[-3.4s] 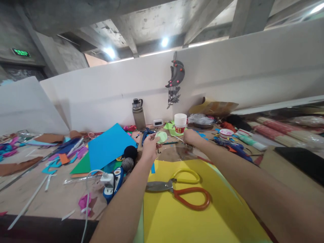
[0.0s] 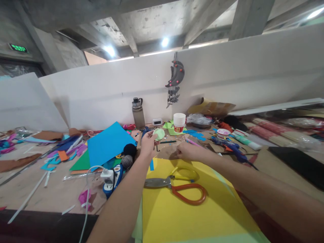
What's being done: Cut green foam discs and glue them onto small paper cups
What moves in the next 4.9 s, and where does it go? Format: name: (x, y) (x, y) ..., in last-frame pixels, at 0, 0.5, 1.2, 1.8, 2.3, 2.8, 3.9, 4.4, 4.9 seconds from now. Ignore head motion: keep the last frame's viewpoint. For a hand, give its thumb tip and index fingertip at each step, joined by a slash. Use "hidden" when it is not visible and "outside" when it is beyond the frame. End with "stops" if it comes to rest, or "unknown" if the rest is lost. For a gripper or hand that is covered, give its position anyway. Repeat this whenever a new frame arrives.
light green foam disc: (159, 134) (159, 134) (161, 136) (168, 139) (178, 137) (178, 140) (174, 144) (172, 142) (180, 138)
light green foam disc: hidden hidden hidden hidden (169, 142) (167, 146) hidden (171, 152) (171, 152)
left hand: (157, 133)/(155, 131) (157, 133)/(155, 130) (159, 134)/(156, 132) (169, 138)/(165, 134) (169, 144)/(168, 136) (165, 147)/(167, 138) (174, 138)/(177, 135) (172, 137)/(175, 134) (161, 132)/(164, 132)
right hand: (180, 155)/(179, 157) (179, 158)/(177, 158) (198, 237)/(192, 240) (172, 139)/(172, 137) (182, 135)/(182, 136) (182, 140)/(180, 139) (177, 143)/(174, 139) (176, 144)/(173, 137) (181, 138)/(182, 137)

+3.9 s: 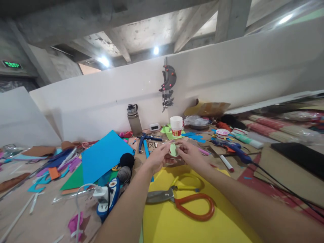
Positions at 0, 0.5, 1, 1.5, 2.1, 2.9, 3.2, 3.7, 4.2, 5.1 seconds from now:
light green foam disc: (173, 150) (172, 148) (180, 144) (177, 147) (174, 148) (174, 150) (173, 149) (173, 148) (178, 145) (181, 151)
small cut-down paper cup: hidden hidden (162, 144) (162, 148) (173, 154) (170, 152) (168, 150) (169, 148) (168, 148) (155, 147)
left hand: (172, 144)/(176, 141) (170, 143)/(173, 139) (159, 138)/(162, 138) (160, 141)/(163, 140) (178, 149)/(176, 144) (180, 159)/(176, 141) (178, 156)/(173, 141) (175, 156)/(174, 143) (174, 155)/(169, 143) (159, 146)/(158, 143)
right hand: (177, 149)/(173, 144) (176, 150)/(171, 142) (180, 143)/(181, 142) (178, 145)/(177, 143) (175, 148)/(178, 147) (175, 148)/(176, 148) (176, 148)/(177, 144) (173, 151)/(169, 144) (179, 143)/(182, 144) (182, 148)/(180, 144)

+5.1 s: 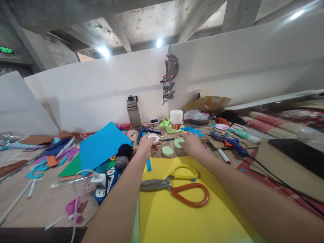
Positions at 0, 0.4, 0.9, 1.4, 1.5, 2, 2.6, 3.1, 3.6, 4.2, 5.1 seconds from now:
light green foam disc: (168, 151) (169, 146) (170, 138) (169, 141) (169, 141) (171, 139) (179, 132) (177, 141) (178, 142) (179, 142) (182, 142)
small cut-down paper cup: (153, 139) (154, 140) (162, 149) (160, 148) (160, 148) (161, 149) (159, 145) (159, 147) (159, 149) (160, 145) (157, 133)
small cut-down paper cup: (168, 153) (169, 149) (168, 139) (167, 143) (167, 142) (168, 140) (166, 137) (167, 140) (167, 141) (175, 146) (173, 150)
left hand: (158, 137)/(157, 135) (156, 136)/(155, 134) (164, 132)/(170, 141) (163, 133)/(167, 140) (163, 133)/(167, 141) (166, 136)/(168, 142) (164, 134)/(166, 139) (165, 137)/(166, 141) (167, 140)/(168, 141) (161, 134)/(163, 137) (162, 133)/(161, 131)
right hand: (180, 141)/(178, 137) (167, 151)/(165, 139) (168, 143)/(170, 127) (166, 149)/(163, 133) (166, 149)/(163, 133) (167, 150)/(166, 133) (182, 130)/(183, 130) (179, 138)/(178, 137) (177, 140)/(178, 134) (179, 141)/(175, 140) (181, 131)/(178, 131)

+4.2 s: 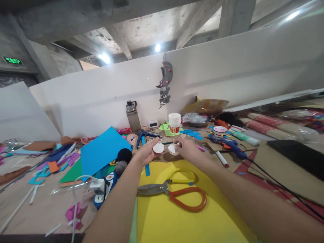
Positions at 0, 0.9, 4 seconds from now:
small cut-down paper cup: (158, 148) (155, 137) (158, 151)
left hand: (159, 138)/(161, 141) (160, 137)/(159, 135) (148, 151)/(148, 146)
right hand: (177, 145)/(173, 144) (178, 134)/(176, 135) (179, 141)/(178, 140)

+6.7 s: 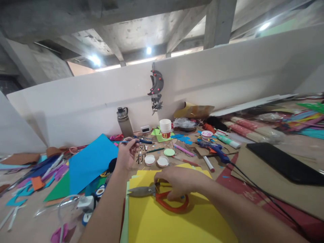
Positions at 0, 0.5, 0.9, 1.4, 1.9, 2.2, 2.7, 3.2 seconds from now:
long blue foam strip: (128, 142) (119, 139) (121, 136) (123, 135) (125, 136) stops
right hand: (170, 200)/(158, 185) (169, 193)/(160, 183) (169, 193)/(160, 183) (167, 196)/(159, 182) stops

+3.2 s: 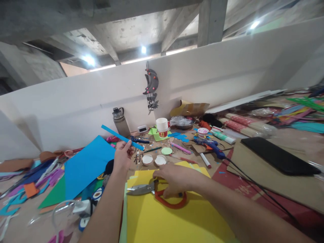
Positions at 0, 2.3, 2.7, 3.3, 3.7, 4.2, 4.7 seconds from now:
scissors with orange and yellow handles: (152, 188) (162, 181) stops
right hand: (166, 196)/(157, 182) (216, 124)/(217, 121) (230, 121)/(231, 123) (119, 197)/(117, 196) (128, 202)/(123, 204) (134, 192)/(128, 194) (134, 193)/(128, 195)

